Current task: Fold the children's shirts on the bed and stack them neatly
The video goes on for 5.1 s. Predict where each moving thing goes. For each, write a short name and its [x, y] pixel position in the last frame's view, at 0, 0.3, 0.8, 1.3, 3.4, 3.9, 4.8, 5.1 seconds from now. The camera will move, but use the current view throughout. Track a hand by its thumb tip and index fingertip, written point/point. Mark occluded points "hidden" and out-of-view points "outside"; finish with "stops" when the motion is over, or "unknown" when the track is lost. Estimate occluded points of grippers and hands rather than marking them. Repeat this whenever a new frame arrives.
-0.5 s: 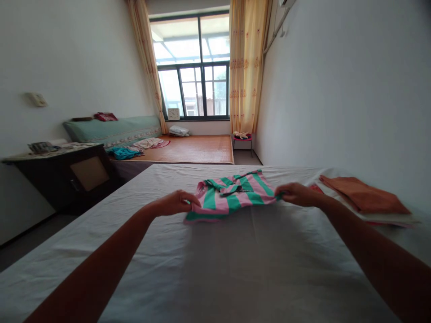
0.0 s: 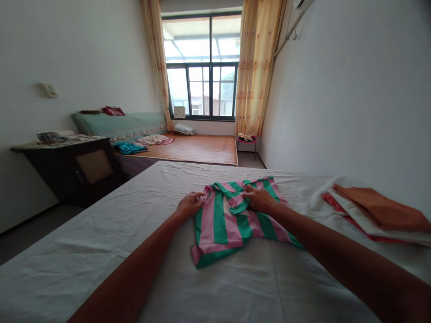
pink and green striped shirt: [236, 220] [237, 211] [243, 212] [242, 211] [245, 198] [245, 196] stops
left hand: [204, 201]/[206, 195] [203, 200]/[204, 198] [201, 204]/[202, 204] [211, 213]/[218, 210] [203, 214]/[207, 207] [210, 203]/[212, 196] [225, 215]/[221, 201] [208, 218]/[220, 211]
right hand: [249, 201]/[243, 198] [232, 160]/[230, 156] [262, 188]/[259, 185] [271, 211]/[263, 201] [290, 209]/[284, 206] [261, 207]/[256, 204] [227, 210]/[225, 199] [255, 220]/[246, 204]

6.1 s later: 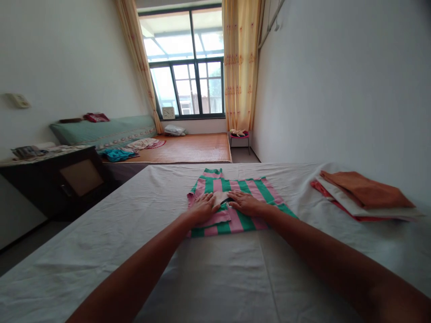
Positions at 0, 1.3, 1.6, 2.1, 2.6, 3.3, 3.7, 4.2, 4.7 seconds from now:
pink and green striped shirt: [237, 203] [240, 208] [238, 205] [238, 209] [239, 210] [246, 208] [241, 207] [239, 213] [236, 215]
left hand: [220, 206]/[218, 196] [218, 168]/[215, 171] [218, 166]/[218, 168] [207, 195]/[208, 200] [204, 211]/[207, 215] [215, 188]/[212, 196] [204, 218]/[209, 211] [205, 194]/[205, 191] [202, 192]/[202, 182]
right hand: [231, 204]/[226, 196] [262, 188]/[260, 182] [266, 184]/[264, 176] [268, 185]/[265, 183] [273, 196]/[269, 196] [220, 220]/[222, 192] [230, 218]/[224, 217] [228, 201]/[227, 195] [232, 197]/[230, 190]

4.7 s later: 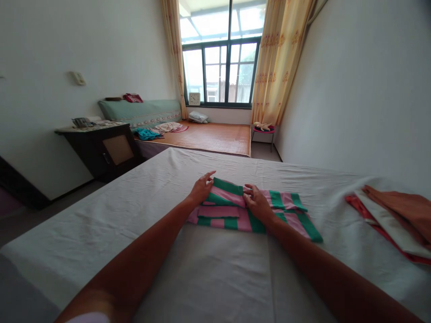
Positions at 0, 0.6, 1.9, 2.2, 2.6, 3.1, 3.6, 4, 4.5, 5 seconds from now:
pink and green striped shirt: [246, 213] [246, 213] [255, 209] [248, 210] [215, 211] [217, 212] [226, 207] [225, 201] [356, 144] outside
left hand: [215, 182]/[216, 172] [218, 194]/[226, 188] [235, 213]/[239, 201] unknown
right hand: [245, 193]/[244, 185] [240, 201]/[238, 203] [292, 205]/[305, 206] [280, 199]/[285, 203] [209, 187]/[215, 187] [216, 197]/[214, 194] [238, 199]/[245, 187] [241, 191]/[239, 188] [393, 145]/[391, 141] outside

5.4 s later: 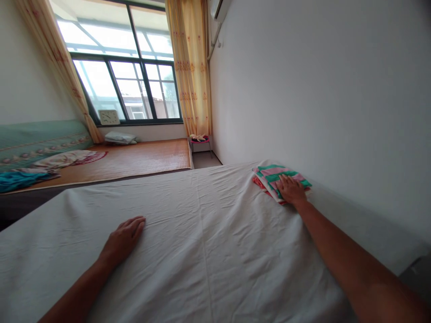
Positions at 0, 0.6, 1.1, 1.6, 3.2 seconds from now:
pink and green striped shirt: [277, 177] [277, 177] [277, 174] [224, 171] outside
white shirt: [275, 195] [275, 195] [272, 193] [236, 195] outside
red BISON print shirt: [261, 185] [261, 185] [273, 198] [241, 196] [112, 211]
left hand: [143, 224]/[146, 219] [144, 225]/[146, 219] [143, 226]/[147, 218] [149, 213]/[155, 206] outside
right hand: [278, 182]/[278, 176] [300, 177]/[300, 183] [290, 176]/[293, 183] [235, 170]/[239, 164] [86, 191]/[86, 189]

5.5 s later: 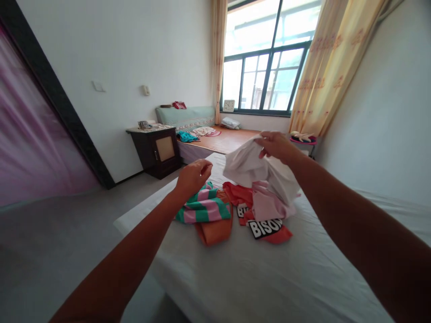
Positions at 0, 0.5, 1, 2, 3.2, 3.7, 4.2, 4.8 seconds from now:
pink and green striped shirt: [203, 208] [199, 195] [205, 196] [197, 197] [213, 187] [211, 184] [205, 186] [205, 186]
rust orange shirt: [215, 230] [215, 230] [215, 226] [261, 186] [236, 183] stops
white shirt: [259, 168] [256, 138] [259, 183] stops
red BISON print shirt: [256, 218] [256, 218] [256, 218] [256, 218] [269, 227] [272, 214] [268, 193] [268, 193]
light pink shirt: [269, 203] [269, 203] [269, 203] [269, 203] [255, 200] [233, 210] stops
left hand: [211, 167]/[212, 168] [210, 223]/[212, 221] [199, 188]/[200, 186] [195, 186]/[194, 185] [218, 180]/[221, 170] [212, 176]/[215, 170] [301, 203]/[306, 200] [297, 225]/[304, 221]
right hand: [252, 137]/[259, 141] [266, 114]/[263, 118] [228, 218]/[225, 215] [252, 142]/[256, 144] unknown

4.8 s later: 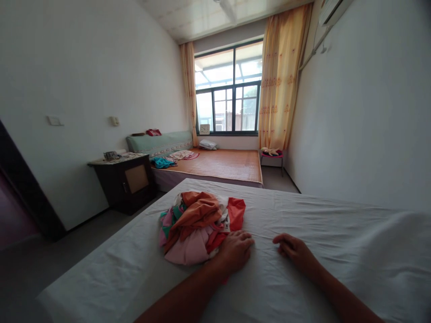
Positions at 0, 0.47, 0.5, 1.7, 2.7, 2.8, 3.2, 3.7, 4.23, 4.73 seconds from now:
pink and green striped shirt: [168, 223] [168, 223] [168, 223] [168, 223] [168, 219] [168, 220] [167, 213] [167, 204] stops
rust orange shirt: [195, 215] [195, 215] [195, 215] [195, 215] [192, 211] [191, 211] [176, 207] [179, 209] [185, 209] [173, 209]
white shirt: [223, 212] [223, 212] [223, 212] [223, 212] [221, 203] [220, 201] [213, 194] [215, 197] stops
red BISON print shirt: [232, 218] [232, 218] [232, 218] [232, 218] [232, 212] [230, 211] [216, 209] [221, 211] [231, 222] [219, 234]
light pink shirt: [190, 248] [190, 248] [190, 248] [190, 248] [187, 243] [184, 243] [169, 240] stops
left hand: [251, 249]/[258, 243] [250, 249]/[258, 243] [250, 249]/[258, 243] [253, 244]/[258, 241] [226, 225]/[231, 222] [221, 224]/[228, 221] [201, 214]/[206, 213] [211, 216]/[215, 220] [243, 238]/[250, 240] [194, 210]/[199, 201]
right hand: [279, 243]/[274, 243] [278, 241]/[272, 243] [278, 242]/[273, 243] [283, 243]/[276, 243] [279, 241]/[273, 243] [279, 242]/[274, 244] [280, 242]/[274, 244] [280, 243]/[275, 245] [268, 249]/[260, 238] [246, 258]/[239, 236]

